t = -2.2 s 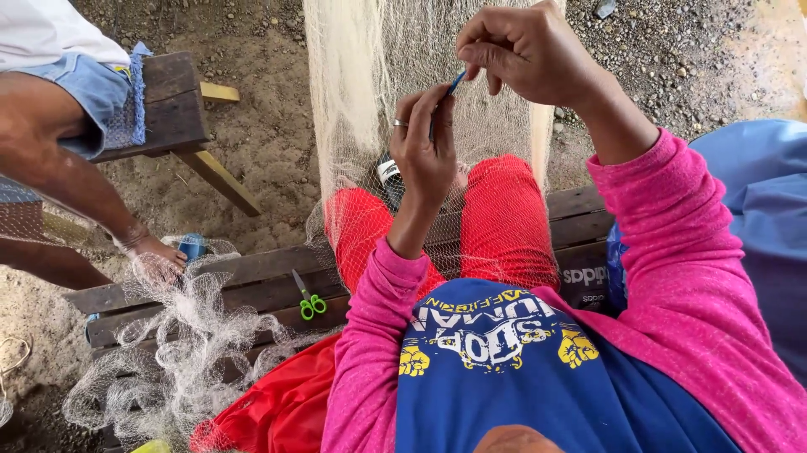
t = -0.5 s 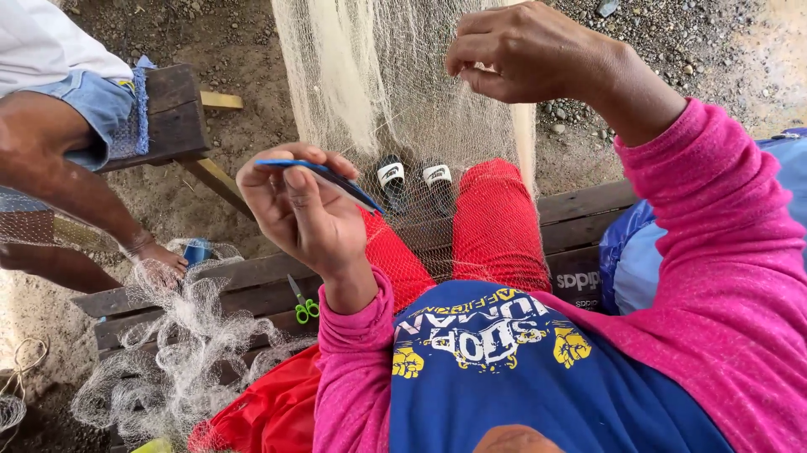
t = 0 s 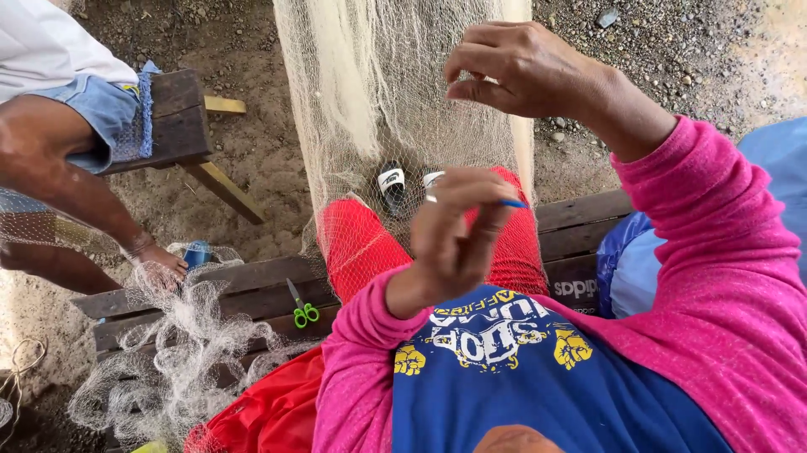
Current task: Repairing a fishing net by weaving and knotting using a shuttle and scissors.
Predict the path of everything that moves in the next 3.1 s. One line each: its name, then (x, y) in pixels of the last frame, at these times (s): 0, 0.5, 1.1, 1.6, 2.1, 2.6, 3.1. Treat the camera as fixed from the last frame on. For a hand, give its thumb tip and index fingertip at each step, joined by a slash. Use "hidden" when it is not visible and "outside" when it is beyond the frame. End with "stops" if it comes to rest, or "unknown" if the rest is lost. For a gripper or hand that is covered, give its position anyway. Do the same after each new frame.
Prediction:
blue netting shuttle: (485, 205) (440, 136) (439, 117) (443, 90) (422, 70) (348, 38) (430, 101)
white fishing net: (406, 111) (408, 96) (407, 84) (410, 76) (416, 67) (414, 91) (405, 79)
left hand: (501, 205)/(504, 197) (448, 132)/(440, 117) (448, 117)/(438, 102) (451, 100)/(437, 86) (406, 76)/(398, 64) (311, 37)/(311, 14) (430, 108)/(427, 89)
right hand: (450, 95)/(453, 80) (463, 78)/(466, 71) (460, 68)/(464, 66) (456, 72)/(456, 77) (448, 79)/(453, 82) (448, 74)/(454, 73) (455, 62)/(458, 61)

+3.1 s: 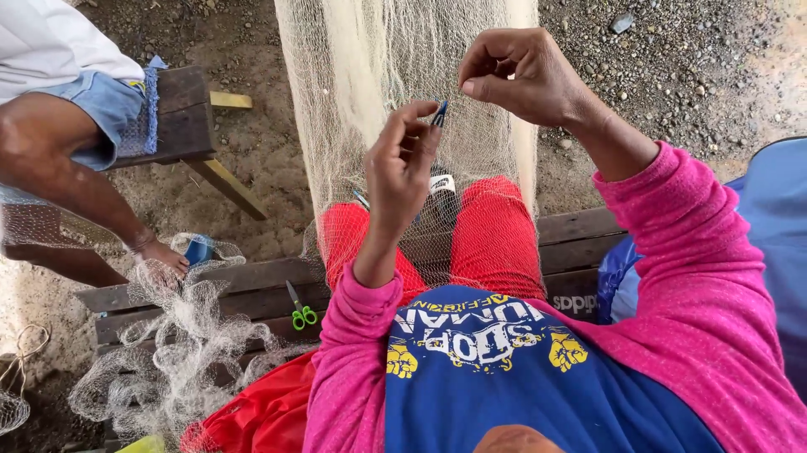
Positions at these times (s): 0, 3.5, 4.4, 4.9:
blue netting shuttle: (434, 125) (129, 29) (171, 264) (176, 294)
white fishing net: (410, 101) (417, 112) (418, 106) (413, 122)
left hand: (434, 132)/(432, 113) outside/(40, 6) (133, 276)/(130, 263) (149, 305)/(149, 299)
right hand: (462, 86)/(465, 86) (486, 99)/(486, 101) (471, 100)/(480, 105) (409, 159)/(405, 157)

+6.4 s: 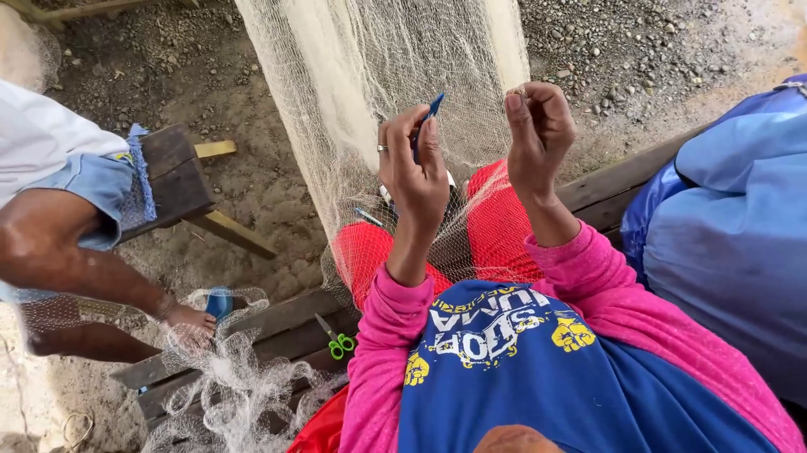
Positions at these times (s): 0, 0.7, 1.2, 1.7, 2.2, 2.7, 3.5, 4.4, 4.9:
blue netting shuttle: (422, 123) (439, 100) (342, 273) (441, 233) (446, 232) (459, 227) (462, 246) (465, 268) (464, 284)
white fishing net: (397, 101) (396, 92) (407, 115) (410, 122) (409, 133) (405, 139) (391, 154) (409, 141) (411, 131)
left hand: (428, 125)/(421, 109) (439, 107)/(436, 85) (337, 277)/(341, 269) (441, 243)/(439, 215) (453, 240)/(449, 213) (467, 232)/(463, 203) (467, 248)/(466, 218) (462, 273)/(468, 247) (464, 286)/(474, 263)
right hand: (513, 100)/(514, 102) (505, 102)/(508, 104) (507, 87)/(509, 90) (505, 89)/(507, 90) (476, 92)/(468, 105) (438, 94)/(431, 90) (406, 136)/(401, 123) (435, 140)/(429, 140) (437, 151)/(432, 150)

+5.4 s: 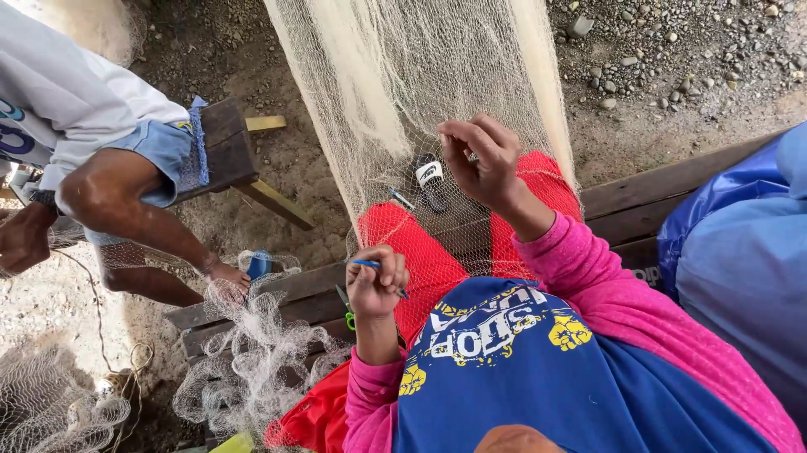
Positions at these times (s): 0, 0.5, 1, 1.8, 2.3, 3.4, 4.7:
blue netting shuttle: (376, 268) (430, 268) (404, 270) (366, 255) (352, 207) (396, 202) (396, 166)
left hand: (367, 266)/(384, 251) (428, 270)/(448, 256) (400, 269)/(424, 258) (362, 257)/(373, 234) (342, 203)/(361, 187) (427, 179)/(428, 168) (397, 152)/(373, 128)
right hand: (447, 135)/(439, 132) (452, 131)/(445, 129) (451, 128)/(442, 114) (483, 34)/(478, 6) (536, 49)/(529, 24) (547, 50)/(532, 40) (526, 47)/(513, 67)

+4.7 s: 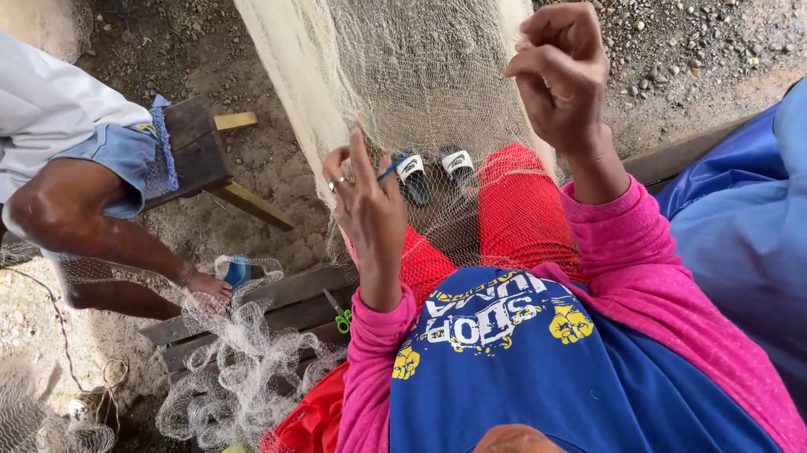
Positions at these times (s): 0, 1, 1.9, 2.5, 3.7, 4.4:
blue netting shuttle: (386, 172) (462, 246) (465, 249) (461, 256) (345, 238) (428, 210)
white fishing net: (410, 101) (414, 118) (416, 119) (404, 127) (412, 118) (419, 123)
left hand: (386, 158)/(361, 134) (446, 228)/(463, 205) (445, 237)/(466, 210) (441, 238)/(459, 213) (353, 208)/(339, 194) (417, 212)/(419, 193)
right hand: (521, 50)/(509, 72) (480, 54)/(461, 63) (467, 72)/(458, 78) (408, 121)/(400, 103) (437, 111)/(435, 115) (418, 223)/(401, 213)

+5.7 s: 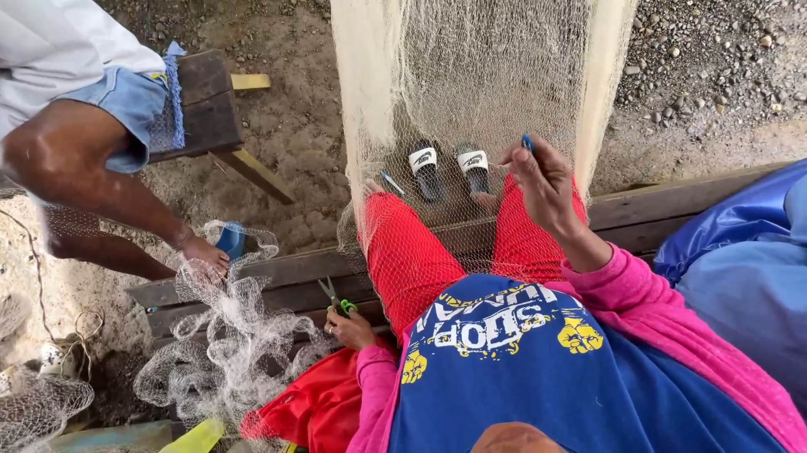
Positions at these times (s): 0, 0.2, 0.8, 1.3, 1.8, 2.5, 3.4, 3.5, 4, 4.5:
blue netting shuttle: (528, 151) (497, 165) (518, 144) (518, 101) (518, 70) (613, 123) (666, 142) (667, 140) (673, 138) (664, 136)
green-handled scissors: (337, 301) (337, 302) (336, 295) (348, 254) (475, 228) (523, 216) (540, 195) (537, 198) (551, 187) (564, 183)
white fishing net: (473, 111) (472, 108) (477, 107) (478, 121) (474, 133) (492, 137) (488, 118) (488, 114) (486, 103) (481, 100)
left hand: (351, 311)/(334, 309) (350, 310)/(331, 307) (347, 306)/(335, 296) (377, 266)/(362, 240) (490, 261)/(497, 220) (538, 250)/(549, 205) (541, 218)/(544, 178) (538, 219)/(544, 179) (543, 209)/(555, 167) (563, 211)/(573, 166)
right hand: (526, 152)/(501, 164) (509, 160)/(486, 173) (520, 151)/(506, 145) (506, 112)/(498, 100) (467, 81)/(476, 88) (573, 128)/(567, 137) (644, 131)/(639, 139) (651, 125)/(644, 135) (664, 120)/(659, 125) (662, 117)/(647, 124)

